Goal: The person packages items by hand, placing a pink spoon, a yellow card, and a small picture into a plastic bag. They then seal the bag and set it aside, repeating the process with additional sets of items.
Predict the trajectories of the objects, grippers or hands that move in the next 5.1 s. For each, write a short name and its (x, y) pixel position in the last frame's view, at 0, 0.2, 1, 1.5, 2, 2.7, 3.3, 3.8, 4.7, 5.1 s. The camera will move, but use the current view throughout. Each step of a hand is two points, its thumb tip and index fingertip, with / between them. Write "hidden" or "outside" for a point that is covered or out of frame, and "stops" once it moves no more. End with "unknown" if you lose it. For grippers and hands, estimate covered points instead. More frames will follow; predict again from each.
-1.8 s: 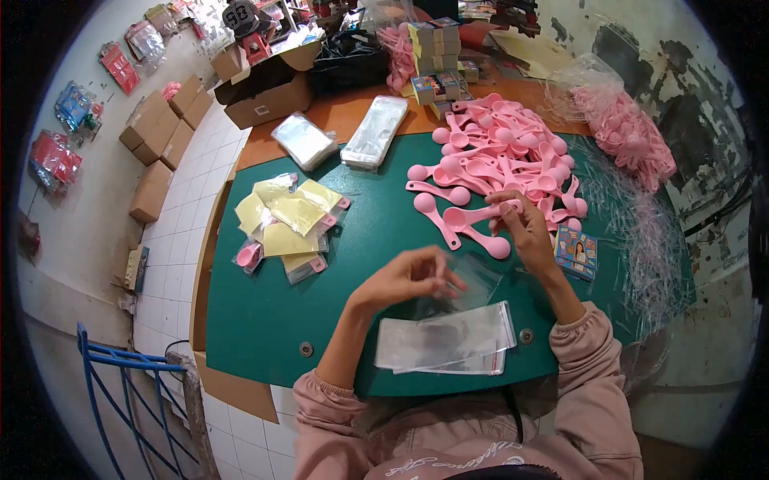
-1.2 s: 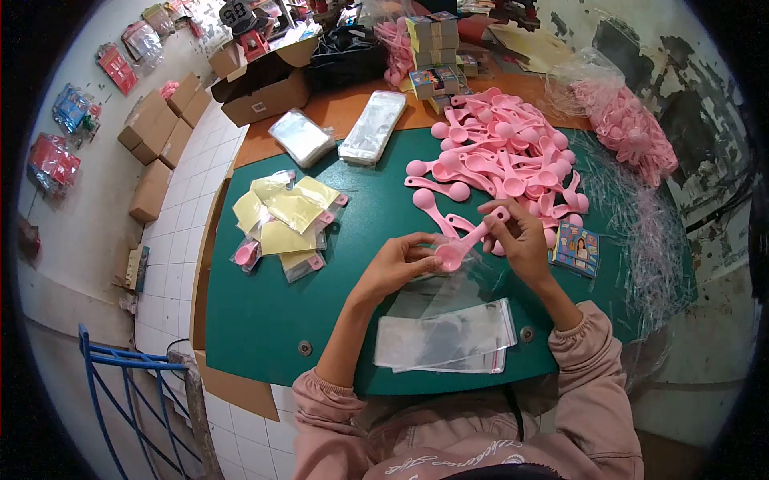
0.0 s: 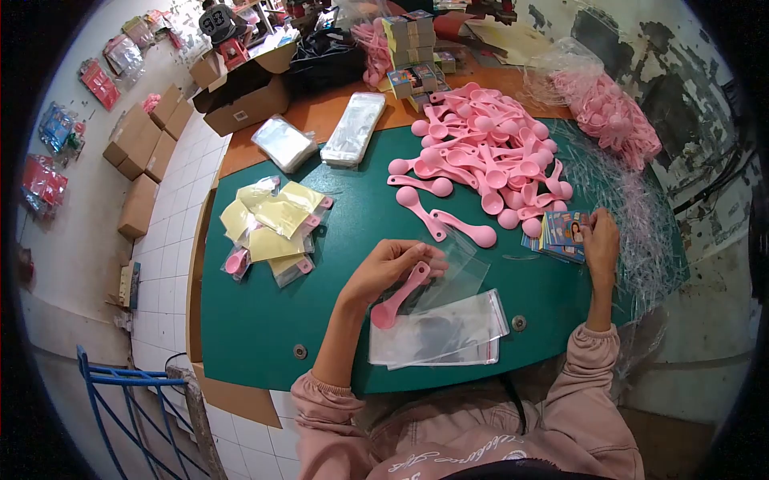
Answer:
pink plastic spoon: (401, 295) (399, 294) (410, 311) (441, 276) (428, 277) (410, 278) (413, 263) (419, 262) (418, 277) (418, 277)
clear plastic bag: (433, 282) (425, 282) (426, 301) (438, 275) (397, 263) (397, 269) (399, 257) (409, 250) (386, 232) (381, 231)
picture card with yellow back: (567, 233) (565, 220) (452, 290) (430, 263) (395, 244) (394, 254) (395, 242) (402, 240) (386, 231) (381, 228)
left hand: (425, 245)/(439, 256) (424, 244)/(437, 254) (437, 266)/(432, 234) (413, 285)/(420, 242) (401, 301)/(396, 272) (394, 282)/(386, 254) (395, 285)/(406, 281) (386, 292)/(392, 284) (391, 291)/(383, 286) (392, 298)/(387, 288)
right hand: (581, 227)/(593, 220) (577, 217)/(582, 208) (450, 281)/(460, 271) (458, 257)/(460, 249) (433, 314)/(424, 296) (453, 311)/(452, 296) (437, 288)/(422, 258) (434, 276)/(430, 264) (422, 270)/(432, 267) (423, 269)/(425, 261)

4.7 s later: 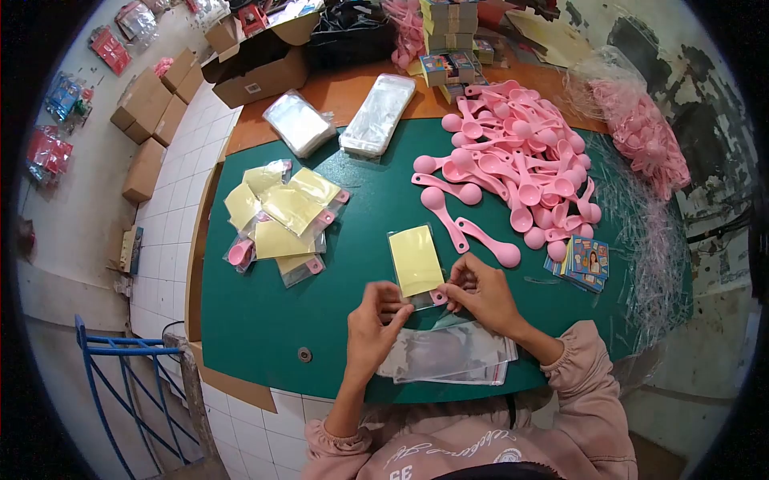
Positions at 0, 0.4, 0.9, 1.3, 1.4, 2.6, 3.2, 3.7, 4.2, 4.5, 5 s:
pink plastic spoon: (436, 294) (437, 293) (397, 278) (330, 221) hidden hidden hidden hidden hidden hidden hidden
clear plastic bag: (417, 266) (416, 264) (382, 251) (312, 203) stops
picture card with yellow back: (416, 260) (416, 258) (381, 241) (310, 196) stops
pink plastic spoon: (490, 244) (490, 244) (475, 232) (480, 228) (491, 242) (489, 264) (432, 317) (428, 313) (428, 318) (429, 323) (450, 332)
clear plastic bag: hidden hidden (467, 309) (467, 309) (482, 309) (451, 305) (441, 307) (452, 291) (446, 307) (452, 311) (458, 321)
picture card with yellow back: (590, 257) (590, 257) (590, 257) (590, 257) (590, 257) (590, 257) (590, 257) (592, 259) (506, 278) (505, 289) (475, 304)
left hand: (407, 304)/(398, 297) (406, 310)/(401, 299) (365, 285)/(355, 249) (442, 281)/(427, 261) (494, 286)/(482, 267) (468, 279)/(474, 268) (458, 269)/(471, 280) (457, 267)/(470, 272) (457, 272)/(467, 284) (467, 284)/(471, 296) (459, 309)/(457, 251)
right hand: (442, 287)/(452, 284) (442, 286)/(445, 277) (480, 255)/(479, 237) (483, 244)/(489, 222) (490, 243)/(492, 222) (515, 239)/(505, 230) (499, 302)/(471, 281) (613, 255)/(623, 254) (530, 273)/(535, 262) (532, 281)/(538, 269) (484, 311)/(489, 298)

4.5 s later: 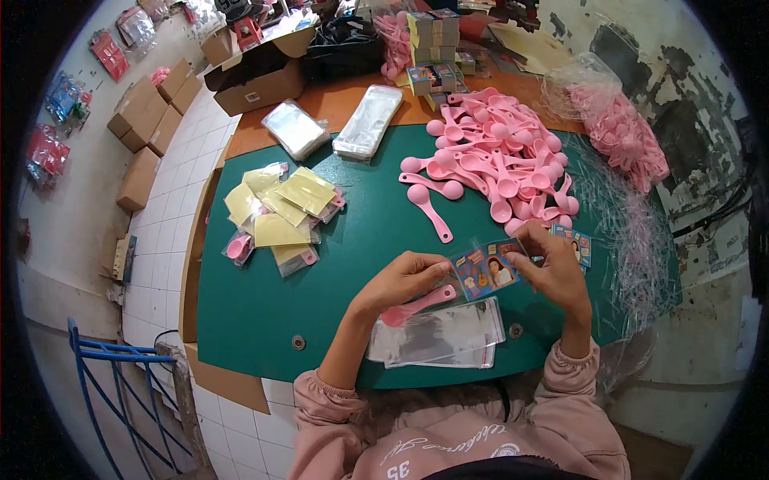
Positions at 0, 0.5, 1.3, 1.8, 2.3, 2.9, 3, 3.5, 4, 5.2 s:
pink plastic spoon: (417, 306) (437, 314) (434, 274) (432, 283) (426, 292) (432, 291) (433, 290) (435, 291) (406, 286) (351, 273)
clear plastic bag: (439, 294) (445, 304) (412, 256) (409, 261) (406, 267) (410, 268) (411, 271) (410, 269) (387, 259) (333, 250)
picture card with yellow back: (487, 269) (460, 287) (407, 246) (407, 254) (404, 260) (408, 261) (410, 261) (408, 263) (385, 253) (331, 243)
pink plastic spoon: (429, 211) (429, 211) (429, 211) (429, 211) (429, 211) (429, 211) (429, 211) (429, 211) (429, 211) (510, 297)
left hand: (451, 264)/(456, 278) (444, 288)/(441, 238) (407, 313)/(390, 278) (406, 311)/(391, 276) (401, 311)/(414, 301) (396, 318)/(405, 308) (401, 319)/(399, 300) (411, 310)/(401, 306) (377, 293)/(370, 265) (450, 305)/(442, 288)
right hand: (510, 258)/(516, 247) (469, 291)/(473, 280) (440, 323)/(432, 302) (418, 329)/(421, 318) (581, 209)/(585, 204) (443, 302)/(441, 290) (443, 299)/(442, 290) (439, 286)/(447, 279) (445, 266)/(444, 239) (532, 281)/(537, 267)

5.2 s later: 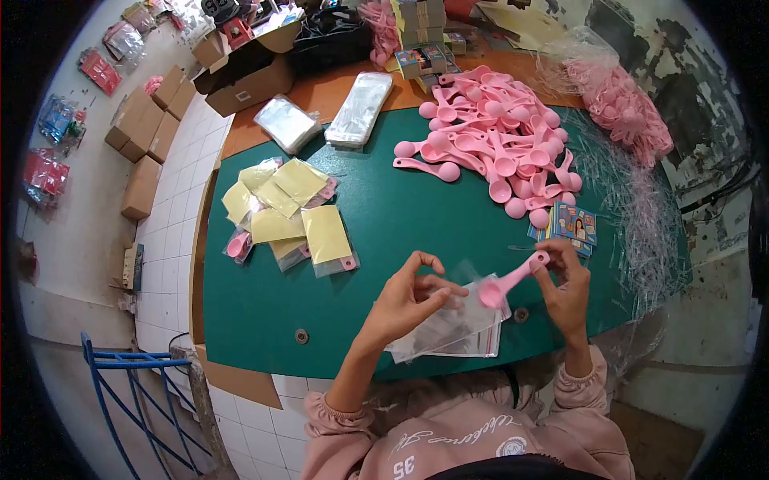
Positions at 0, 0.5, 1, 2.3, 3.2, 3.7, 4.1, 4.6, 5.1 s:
pink plastic spoon: (512, 280) (492, 286) (465, 326) (430, 348) (460, 275) (451, 266) (450, 269) (441, 276) (453, 270)
clear plastic bag: (454, 310) (450, 322) (462, 340) (456, 329) (465, 265) (430, 246) (428, 247) (427, 250) (434, 248)
picture card with yellow back: (576, 224) (576, 224) (576, 224) (498, 311) (455, 256) (426, 235) (426, 238) (426, 242) (431, 238)
left hand: (448, 291)/(440, 274) (453, 295)/(448, 269) (463, 310)/(473, 319) (456, 301)/(468, 307) (417, 273)/(399, 234) (431, 305)/(412, 269) (419, 299)/(409, 272) (414, 296)/(431, 288) (418, 295)/(437, 293)
right hand: (534, 263)/(539, 247) (516, 271)/(527, 249) (492, 303)/(494, 291) (525, 302)/(524, 286) (485, 265)/(494, 263) (455, 317)/(451, 296) (439, 320)/(438, 306) (596, 179)/(594, 176) (466, 293)/(461, 271)

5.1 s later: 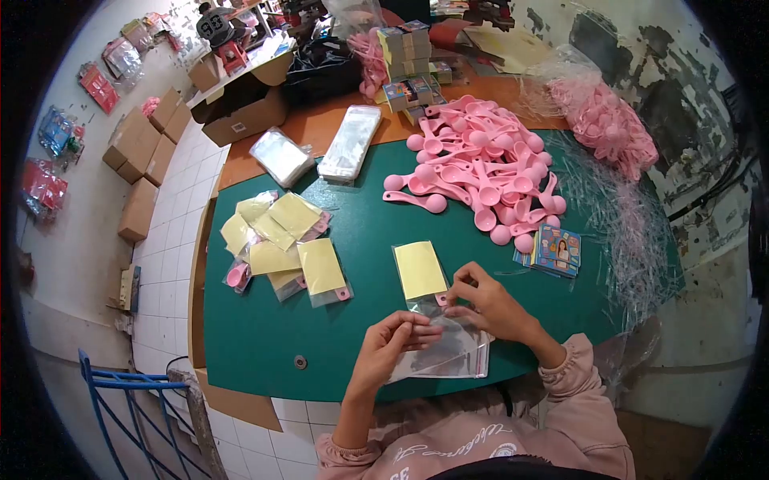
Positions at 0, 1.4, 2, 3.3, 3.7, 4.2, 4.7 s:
pink plastic spoon: (441, 298) (437, 303) (346, 268) hidden hidden hidden hidden
clear plastic bag: (422, 278) (415, 280) (330, 245) hidden hidden hidden hidden
picture card with yellow back: (419, 269) (413, 274) (327, 238) hidden hidden hidden hidden
bagged spoon with yellow card: hidden hidden hidden (251, 202) (249, 201) (209, 279) hidden
bagged spoon with yellow card: hidden hidden hidden (280, 218) (287, 216) (212, 290) hidden
left hand: (408, 323)/(426, 319) (409, 317)/(409, 302) (351, 281)/(338, 239) (194, 303)/(187, 288) (307, 208)/(273, 178) (211, 275)/(202, 269) (232, 368)/(239, 370)
right hand: (453, 319)/(448, 298) (442, 292)/(444, 285) (452, 286)/(452, 279) (456, 281)/(454, 279) stops

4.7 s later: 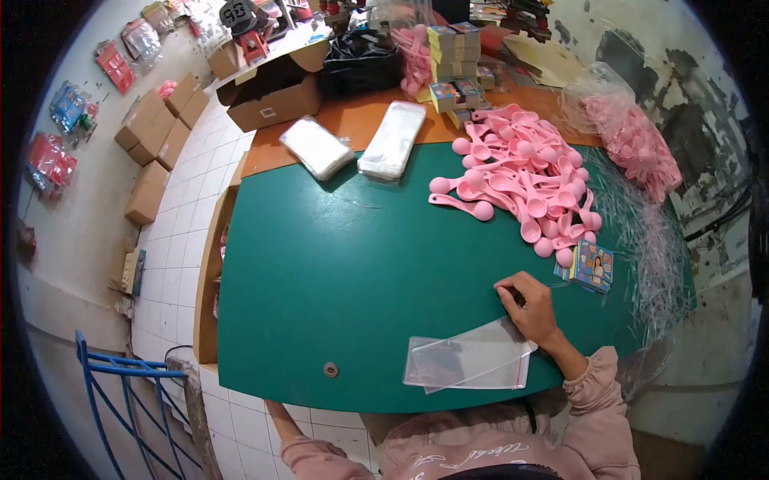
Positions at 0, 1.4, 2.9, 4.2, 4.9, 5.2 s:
pink plastic spoon: hidden hidden (522, 259) (504, 273) (514, 262) (504, 249)
clear plastic bag: (472, 354) (472, 354) (485, 333) (464, 294) (475, 284) (466, 289)
left hand: (241, 367)/(248, 369) (256, 367)/(260, 368) (496, 313)/(503, 297) (468, 282)/(466, 257) (464, 267)/(461, 247) (467, 268)/(456, 239)
right hand: (502, 291)/(502, 287) (509, 283)/(508, 278) (510, 235)/(516, 222) (510, 295)/(514, 272) (526, 273)/(522, 266) (525, 245)/(517, 241)

